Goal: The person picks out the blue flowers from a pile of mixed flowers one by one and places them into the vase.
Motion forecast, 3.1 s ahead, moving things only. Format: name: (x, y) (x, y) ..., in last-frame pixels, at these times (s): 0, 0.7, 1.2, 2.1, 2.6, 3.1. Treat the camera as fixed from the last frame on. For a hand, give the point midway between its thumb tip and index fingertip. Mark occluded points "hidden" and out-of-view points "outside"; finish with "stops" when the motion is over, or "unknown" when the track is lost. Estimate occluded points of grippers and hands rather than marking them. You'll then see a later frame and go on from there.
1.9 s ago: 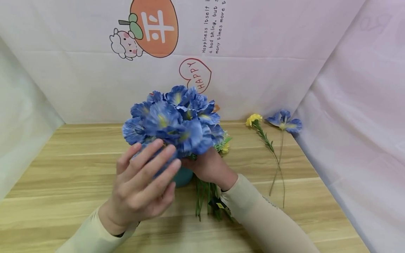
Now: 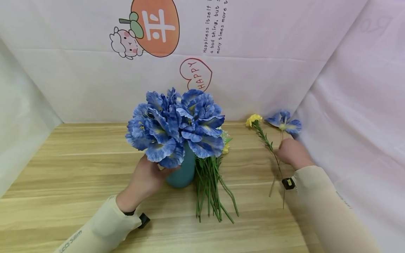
blue iris flower: (283, 125) (290, 108) (293, 97) (153, 98) (23, 2) (68, 30)
left hand: (177, 159) (178, 160) (178, 161) (192, 164) (144, 102) (138, 80)

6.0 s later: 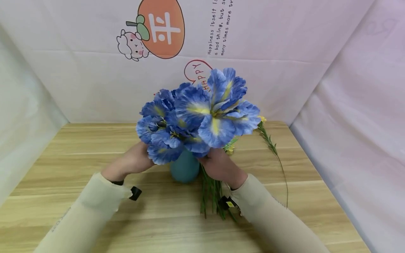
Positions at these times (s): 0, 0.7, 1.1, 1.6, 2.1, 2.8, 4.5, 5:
blue iris flower: (218, 109) (218, 109) (218, 109) (218, 109) (218, 109) (218, 109) (218, 109) (208, 72)
yellow carnation: (268, 141) (268, 141) (268, 141) (269, 142) (246, 126) (220, 137) hidden hidden
bunch of mixed flowers: (214, 184) (214, 184) (214, 184) (214, 184) (214, 184) (217, 166) hidden (302, 154)
right hand: (202, 154) (210, 147) (261, 144) (289, 176) (252, 162) (223, 168) unknown

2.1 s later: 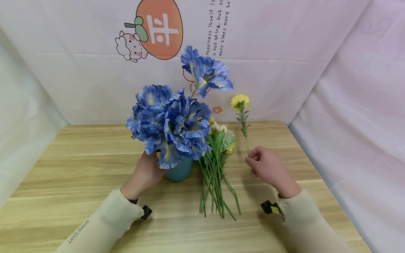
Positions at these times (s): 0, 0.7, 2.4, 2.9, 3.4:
yellow carnation: (244, 124) (218, 137) hidden hidden hidden
bunch of mixed flowers: (215, 166) (215, 164) hidden (300, 153) (300, 153)
left hand: (174, 149) (197, 185) (172, 173) (172, 153) unknown
right hand: (250, 161) (221, 168) unknown

